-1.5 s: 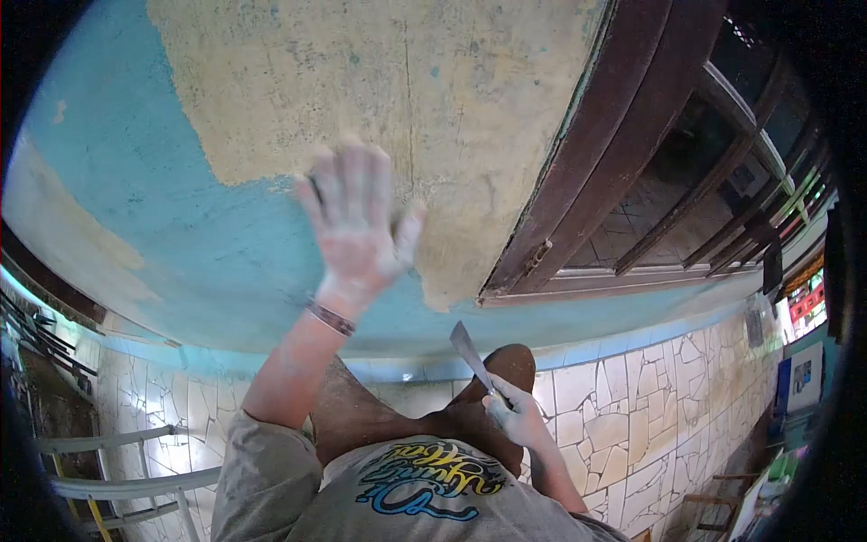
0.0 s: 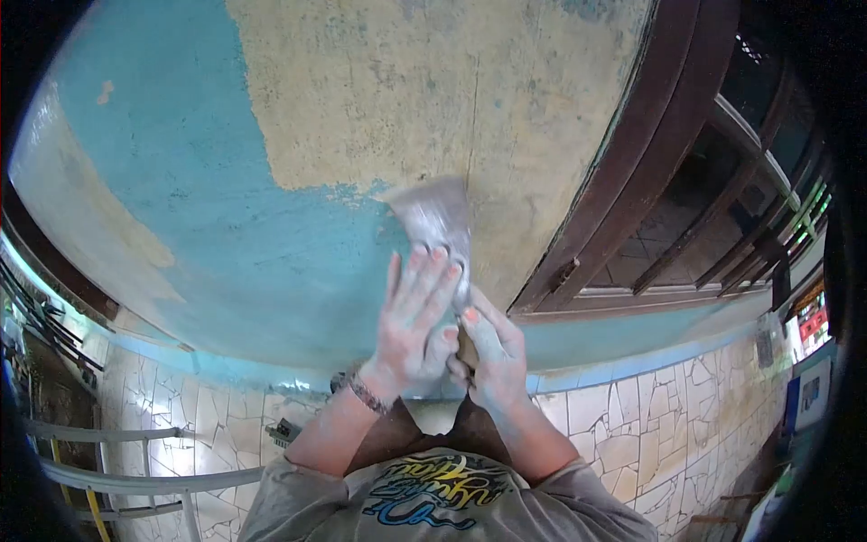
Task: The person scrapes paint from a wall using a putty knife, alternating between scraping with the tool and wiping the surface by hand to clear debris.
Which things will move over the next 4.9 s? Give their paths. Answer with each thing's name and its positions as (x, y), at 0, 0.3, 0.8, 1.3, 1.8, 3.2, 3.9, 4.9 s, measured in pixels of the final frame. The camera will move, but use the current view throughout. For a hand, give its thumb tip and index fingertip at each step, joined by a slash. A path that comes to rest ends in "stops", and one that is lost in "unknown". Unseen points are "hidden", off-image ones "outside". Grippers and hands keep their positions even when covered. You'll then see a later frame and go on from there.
metal putty knife with wooden handle: (452, 278) (449, 272) (476, 381) (513, 370) (522, 363) (486, 397) (499, 397) (497, 404)
left hand: (452, 327)/(455, 270) (450, 322)/(448, 262) (400, 246)/(351, 184) (576, 215)/(603, 146) (486, 210)/(471, 149) (436, 295)/(413, 254) (441, 339)/(445, 304) (449, 367)/(460, 332)
right hand: (471, 315)/(454, 287) (470, 302)/(455, 277) (481, 410)/(474, 386) (513, 406)/(513, 382) (520, 400)/(521, 376) (486, 436)/(490, 404) (501, 437)/(504, 403) (501, 440)/(503, 411)

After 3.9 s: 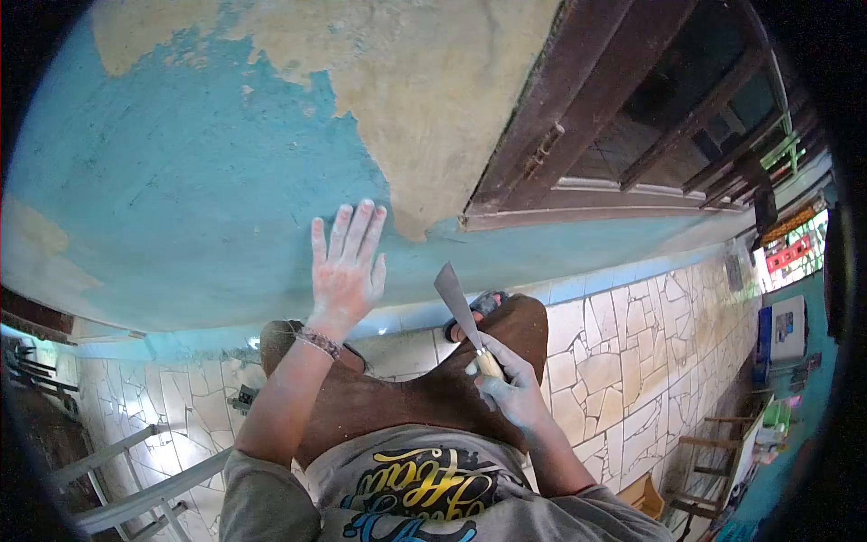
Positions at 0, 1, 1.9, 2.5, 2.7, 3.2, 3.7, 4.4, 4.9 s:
metal putty knife with wooden handle: (469, 328) (467, 338) (462, 260) (413, 122) (397, 103) (380, 92) (359, 97) (389, 99) (417, 51)
left hand: (381, 259)/(378, 210) (399, 295)/(406, 248) (481, 269)/(413, 212) (461, 166)/(351, 104) (446, 144)/(396, 119) (428, 137)/(366, 99) (406, 150)/(348, 107) (392, 159)/(362, 109) (427, 155)/(382, 117)
right hand: (479, 382)/(476, 335) (479, 384)/(475, 345) (503, 335)/(498, 279) (779, 166)/(626, 193) unknown

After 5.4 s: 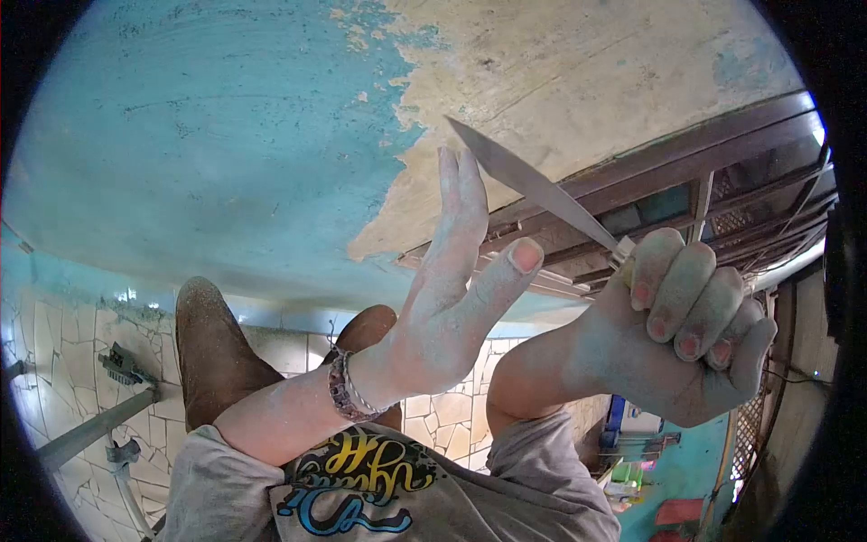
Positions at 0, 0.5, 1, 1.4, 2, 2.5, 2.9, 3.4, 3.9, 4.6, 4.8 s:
metal putty knife with wooden handle: (576, 217) (573, 212) (586, 215) (526, 204) (551, 213) (540, 215) (537, 224) (546, 238) (522, 231) (507, 236) (503, 231)
right hand: (742, 289)/(682, 341) (741, 282)/(689, 331) (772, 302)/(723, 357) (744, 286)/(683, 345) (742, 306)/(684, 349) (738, 299)/(680, 348) (716, 287)/(655, 340) (718, 305)/(654, 357) (704, 300)/(656, 336) (674, 282)/(622, 326) (672, 288)/(618, 324)

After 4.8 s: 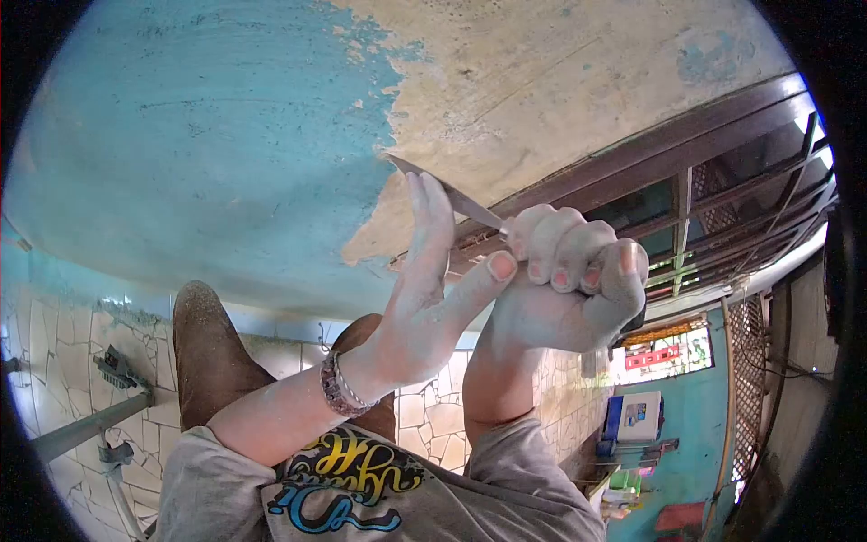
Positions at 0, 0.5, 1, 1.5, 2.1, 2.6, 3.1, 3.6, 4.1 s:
metal putty knife with wooden handle: (480, 214) (484, 215) (459, 201) (471, 195) (504, 201) (497, 197) (517, 206) (501, 206) (512, 224)
left hand: (505, 270)/(435, 176) (495, 263)/(432, 171) (480, 253)/(422, 174) (480, 246)/(421, 160) (466, 251)/(413, 169) (468, 247)/(401, 169) (485, 260)/(422, 168) (490, 272)/(421, 174) (500, 287)/(435, 188)
right hand: (638, 257)/(589, 292) (650, 283)/(596, 309) (640, 237)/(595, 289) (650, 241)/(602, 287) (686, 276)/(639, 303) (677, 277)/(632, 308) (685, 290)/(636, 312) (610, 246)/(580, 262) (682, 308)/(644, 322)

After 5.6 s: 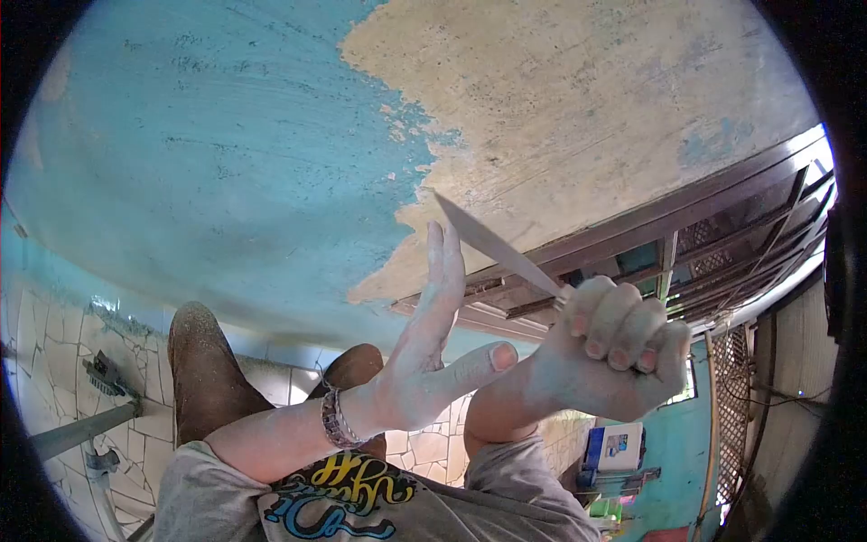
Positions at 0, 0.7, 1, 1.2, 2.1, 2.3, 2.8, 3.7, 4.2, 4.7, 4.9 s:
metal putty knife with wooden handle: (528, 271) (509, 281) (529, 288) (523, 288) (521, 285) (488, 279) (489, 287) (483, 286) (479, 283) (489, 286) (447, 303)
left hand: (508, 354)/(449, 233) (520, 362)/(459, 237) (518, 370)/(457, 245) (529, 365)/(468, 231) (506, 361)/(439, 241) (501, 356)/(436, 238) unknown
right hand: (670, 331)/(624, 355) (662, 346)/(614, 371) (671, 353)/(630, 382) (662, 362)/(608, 389) (654, 342)/(619, 363) (625, 321)/(585, 344) (637, 339)/(588, 368) (617, 347)/(574, 371) (626, 338)/(585, 366) (622, 347)/(595, 363) (540, 337)/(523, 350)

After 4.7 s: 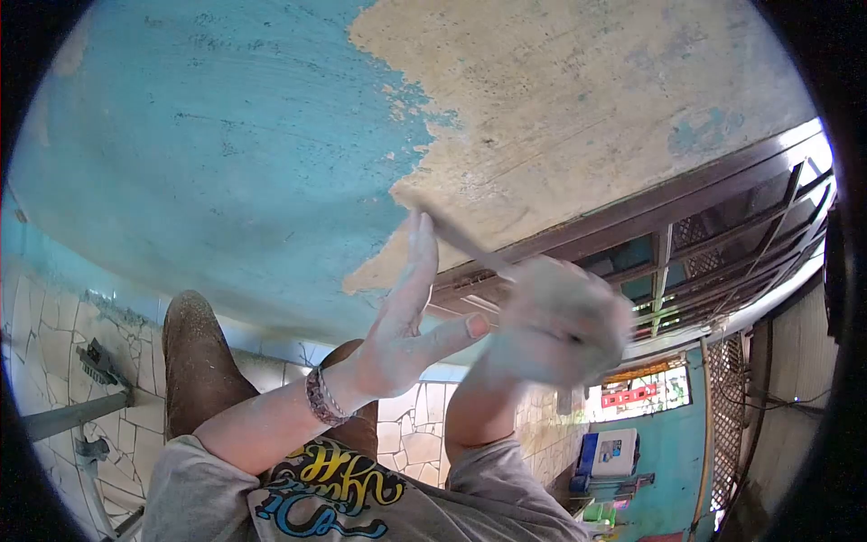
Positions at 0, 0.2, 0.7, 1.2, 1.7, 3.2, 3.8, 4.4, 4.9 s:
metal putty knife with wooden handle: (484, 257) (442, 278) (382, 345) (439, 346) (420, 288) (432, 275) (431, 278) (427, 281) (423, 284)
left hand: (475, 321)/(410, 223) (458, 322)/(411, 239) (393, 338)/(367, 318) (352, 255)/(367, 210) (427, 322)/(435, 265) (412, 224)/(444, 262) (413, 221)/(443, 259) (412, 225)/(435, 256) (417, 229)/(433, 257)
right hand: (617, 314)/(591, 332) (534, 309)/(517, 325) (412, 346)/(402, 340) (481, 378)/(469, 368) (430, 330)/(430, 288) (436, 313)/(420, 312) (434, 314)/(423, 325) (432, 318)/(416, 318) (424, 324)/(410, 310)

